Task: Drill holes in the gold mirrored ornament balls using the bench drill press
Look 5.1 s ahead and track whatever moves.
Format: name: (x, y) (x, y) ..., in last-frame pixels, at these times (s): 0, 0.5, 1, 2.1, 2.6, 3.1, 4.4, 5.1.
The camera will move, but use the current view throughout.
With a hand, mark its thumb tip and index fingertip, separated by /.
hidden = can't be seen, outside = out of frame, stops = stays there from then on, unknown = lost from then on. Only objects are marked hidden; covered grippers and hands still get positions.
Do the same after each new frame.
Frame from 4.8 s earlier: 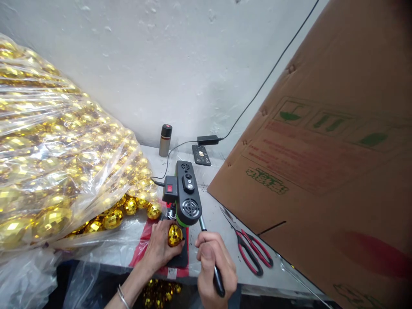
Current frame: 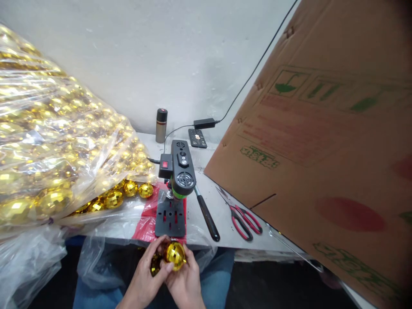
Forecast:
gold mirrored ball: (174, 256) (173, 257) (167, 262) (146, 242) (161, 207) (172, 214) (175, 215) (176, 214)
drill press lever with black grip: (207, 216) (207, 216) (207, 216) (207, 216) (207, 216) hidden (180, 204) (177, 213)
left hand: (168, 260)/(166, 238) (169, 258)/(169, 240) (160, 258)/(163, 240) (138, 238)/(150, 231) (165, 210)/(159, 201) (173, 219)/(172, 205) (175, 224)/(175, 205) (176, 225)/(176, 205)

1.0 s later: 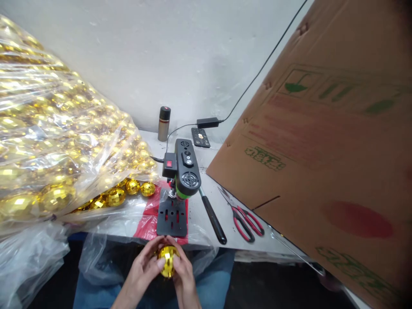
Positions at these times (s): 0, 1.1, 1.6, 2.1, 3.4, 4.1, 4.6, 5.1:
gold mirrored ball: (168, 261) (148, 240) (163, 206) (173, 213) (177, 214) (177, 213) (177, 216) hidden
drill press lever with black grip: (213, 218) (213, 218) (213, 218) hidden (190, 207) (183, 215) (185, 210) (189, 204)
left hand: (162, 257)/(164, 239) (140, 237)/(151, 230) (167, 209)/(160, 200) (174, 218)/(173, 204) (176, 223)/(176, 204) (177, 224)/(177, 204) (178, 231)/(176, 209) (155, 189)/(151, 185)
right hand: (174, 256)/(167, 239) (181, 240)/(185, 226) (193, 236)/(192, 229) unknown

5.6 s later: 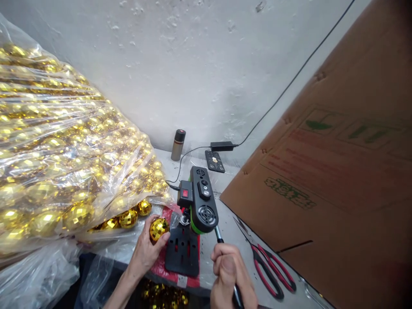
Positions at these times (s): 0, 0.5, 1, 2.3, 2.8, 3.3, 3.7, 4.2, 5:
gold mirrored ball: (158, 229) (177, 241) (186, 242) (186, 241) (185, 242) (181, 256) (170, 259) (170, 259) hidden
gold mirrored ball: hidden hidden hidden (166, 202) (166, 202) (166, 202) (166, 206) (164, 214) (177, 236)
drill press lever with black grip: (230, 275) (232, 276) (233, 277) (222, 278) (212, 273) (235, 269) (227, 273) (225, 275) (226, 278)
left hand: (165, 230)/(159, 217) (180, 253)/(180, 230) (190, 251)/(189, 232) (189, 251)/(188, 235) (189, 250)/(188, 234) (187, 274)/(184, 239) (165, 207)/(167, 203) (170, 214)/(167, 204) (180, 239)/(178, 225)
right hand: (224, 253)/(212, 278) (224, 253)/(212, 274) (225, 254)/(215, 277) (218, 272)/(204, 279) (210, 271)/(198, 275) (231, 245)/(214, 258) (223, 255)/(210, 273) (220, 256)/(208, 276) (218, 259)/(207, 275)

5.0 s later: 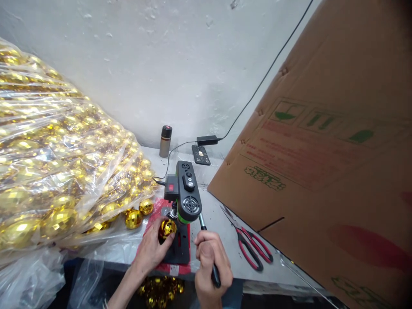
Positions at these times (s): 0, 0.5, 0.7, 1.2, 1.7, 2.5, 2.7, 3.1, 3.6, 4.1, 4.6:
gold mirrored ball: (167, 229) (176, 234) (176, 234) (176, 234) (176, 234) (174, 234) (175, 236) (173, 291) hidden hidden hidden
gold mirrored ball: (133, 219) (133, 219) (133, 219) (133, 219) (133, 219) (133, 219) (133, 219) (136, 216) (150, 220) (172, 232) (176, 234)
drill press lever with black grip: (211, 259) (215, 260) (209, 263) (208, 263) (207, 263) (195, 251) (216, 254) (212, 256) (215, 254) (215, 256) (210, 263)
left hand: (171, 232)/(169, 219) (179, 242)/(177, 225) (180, 242)/(177, 227) (179, 243)/(177, 229) (179, 243)/(177, 227) (180, 242)/(179, 224) (181, 248)/(178, 226) (140, 216)/(134, 211) (149, 217)/(149, 211) (174, 239)/(171, 224) (177, 243)/(175, 226)
right hand: (204, 244)/(195, 259) (205, 243)/(197, 260) (204, 250)/(193, 261) (205, 254)/(191, 262) (204, 252)/(192, 261) (194, 254)/(185, 259) (209, 238)/(199, 253) (205, 239)/(196, 256) (209, 235)/(199, 257) (207, 237)/(197, 253) (205, 248)/(194, 259)

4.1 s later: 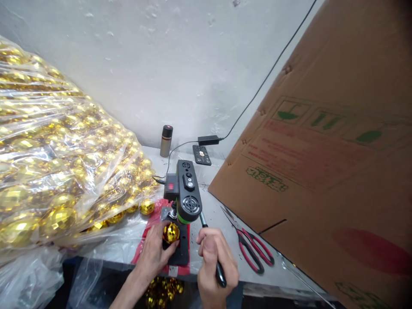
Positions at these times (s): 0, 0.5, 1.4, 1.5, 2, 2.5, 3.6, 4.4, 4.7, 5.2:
gold mirrored ball: (171, 233) (175, 234) (175, 233) (175, 233) (175, 232) (182, 277) hidden hidden hidden hidden
gold mirrored ball: (147, 208) (147, 208) (147, 208) (147, 208) (147, 208) (143, 209) (174, 229) stops
drill press lever with black grip: (214, 257) (209, 264) (206, 263) (206, 263) (206, 255) (212, 254) (216, 257) (207, 261) (206, 262) (205, 257)
left hand: (173, 239)/(171, 224) (177, 243)/(174, 226) (178, 245)/(175, 228) (179, 245)/(175, 227) (179, 246)/(176, 226) (143, 220)/(147, 209) (174, 243)/(172, 225) (174, 245)/(173, 229) (174, 245)/(173, 228) (175, 246)/(174, 225)
right hand: (206, 238)/(196, 254) (204, 249)/(193, 260) (204, 253)/(191, 262) (205, 258)/(191, 265) (207, 248)/(194, 262) (208, 237)/(198, 259) (209, 238)/(198, 257) (208, 255)/(191, 265) stops

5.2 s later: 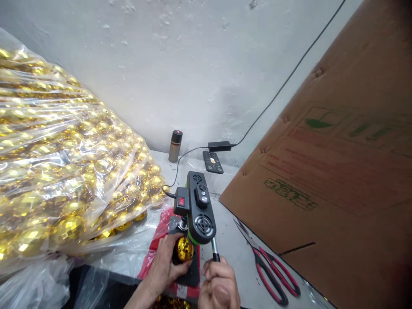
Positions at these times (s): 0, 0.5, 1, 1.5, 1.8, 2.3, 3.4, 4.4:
gold mirrored ball: (185, 249) (185, 248) (182, 265) hidden hidden hidden hidden hidden
gold mirrored ball: hidden hidden hidden (138, 205) (157, 224) (179, 244) (183, 250) (185, 250)
drill press lever with black grip: (220, 283) (209, 276) (240, 282) (229, 288) (229, 288) (230, 292) (223, 291) (222, 291)
left hand: (183, 260)/(183, 237) (187, 260)/(184, 237) (182, 283)/(174, 247) (137, 213)/(147, 202) (159, 227)/(160, 212) (183, 256)/(184, 234) (184, 260)/(186, 240) (184, 260)/(186, 241)
right hand: (220, 283)/(203, 292) (209, 282)/(195, 286) (229, 252)/(217, 272) (219, 264)/(211, 285) (220, 265)/(211, 288) (221, 267)/(210, 286) (222, 283)/(203, 290) (219, 283)/(204, 290)

